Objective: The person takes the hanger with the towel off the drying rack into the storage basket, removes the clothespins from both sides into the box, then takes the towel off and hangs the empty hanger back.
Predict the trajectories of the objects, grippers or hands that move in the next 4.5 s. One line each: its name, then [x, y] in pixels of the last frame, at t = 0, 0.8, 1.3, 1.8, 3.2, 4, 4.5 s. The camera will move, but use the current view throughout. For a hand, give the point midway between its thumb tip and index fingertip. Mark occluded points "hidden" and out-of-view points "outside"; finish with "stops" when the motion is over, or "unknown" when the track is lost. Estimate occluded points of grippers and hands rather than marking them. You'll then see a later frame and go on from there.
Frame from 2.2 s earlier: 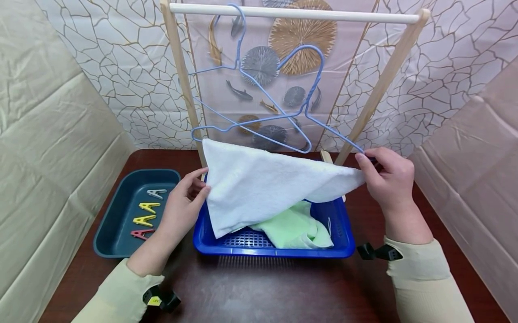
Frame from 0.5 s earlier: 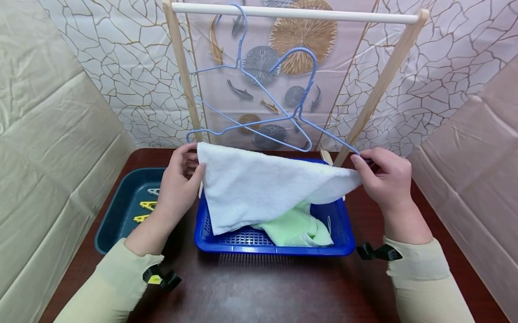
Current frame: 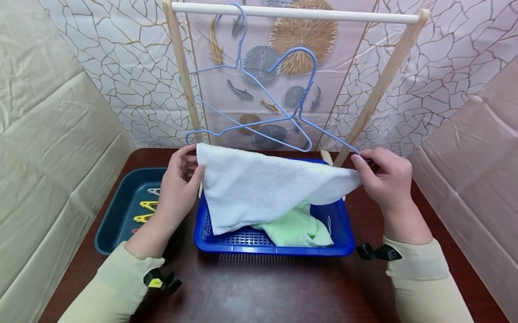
left hand: [205, 156] [204, 159] [204, 160] [207, 160] [210, 169] [208, 165] [205, 153]

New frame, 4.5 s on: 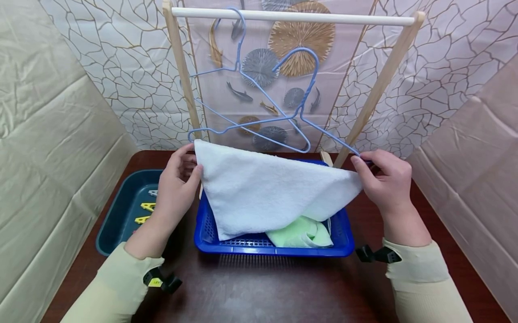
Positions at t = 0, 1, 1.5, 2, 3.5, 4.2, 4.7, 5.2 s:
left hand: [204, 155] [205, 157] [207, 163] [210, 168] [209, 174] [197, 156] [191, 149] [194, 153]

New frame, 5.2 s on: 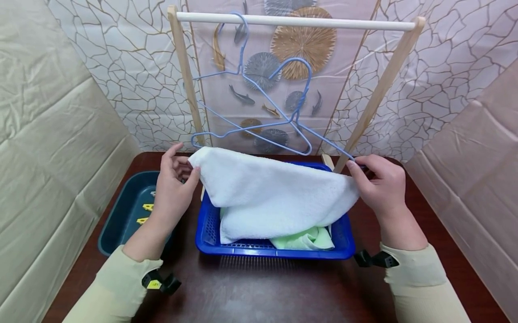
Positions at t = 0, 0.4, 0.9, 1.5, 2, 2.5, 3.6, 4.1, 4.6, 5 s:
blue wire hanger: [285, 134] [284, 133] [282, 134] [281, 137] [280, 136] [277, 138] [274, 142] [274, 139] stops
white towel: [264, 195] [264, 194] [265, 195] [269, 196] [269, 196] [268, 197] [269, 200] [270, 199] stops
left hand: [197, 155] [202, 165] [207, 175] [212, 185] [211, 188] [204, 178] [214, 171] [216, 177] [220, 181] [226, 186]
right hand: [353, 163] [352, 163] [349, 163] [347, 165] [346, 165] stops

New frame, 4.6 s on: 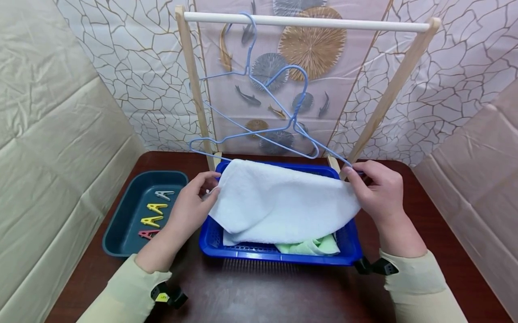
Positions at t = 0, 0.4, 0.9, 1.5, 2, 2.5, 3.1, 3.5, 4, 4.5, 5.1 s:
left hand: [225, 183] [231, 187] [231, 182] [241, 172] [243, 176] [244, 181] [245, 183] [246, 184] [245, 183] [244, 173] [246, 174]
right hand: [350, 169] [350, 170] [350, 170] [350, 172] [351, 171] [355, 169] [359, 169] stops

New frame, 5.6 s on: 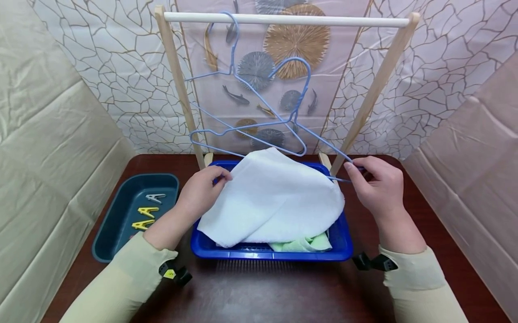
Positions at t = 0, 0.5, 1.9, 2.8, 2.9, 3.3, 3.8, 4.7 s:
blue wire hanger: [282, 135] [284, 138] [297, 124] [385, 91] [390, 90] [391, 96] [359, 103] [359, 84]
white towel: [270, 198] [267, 202] [264, 219] stops
left hand: [235, 180] [235, 182] [216, 167] [192, 128] [190, 126] [186, 113] [189, 104] [189, 98]
right hand: [351, 165] [352, 168] [364, 160] [418, 152] [419, 152] [420, 154] [409, 155] [414, 131]

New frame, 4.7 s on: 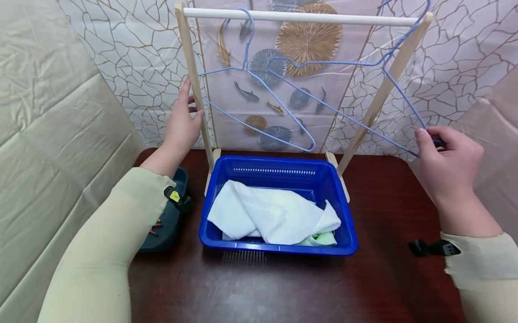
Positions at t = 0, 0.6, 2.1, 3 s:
blue wire hanger: [370, 83] [347, 73] [327, 88] [331, 89]
left hand: [202, 94] [203, 94] [204, 102] [205, 107]
right hand: [424, 130] [402, 115] [380, 125] [395, 129]

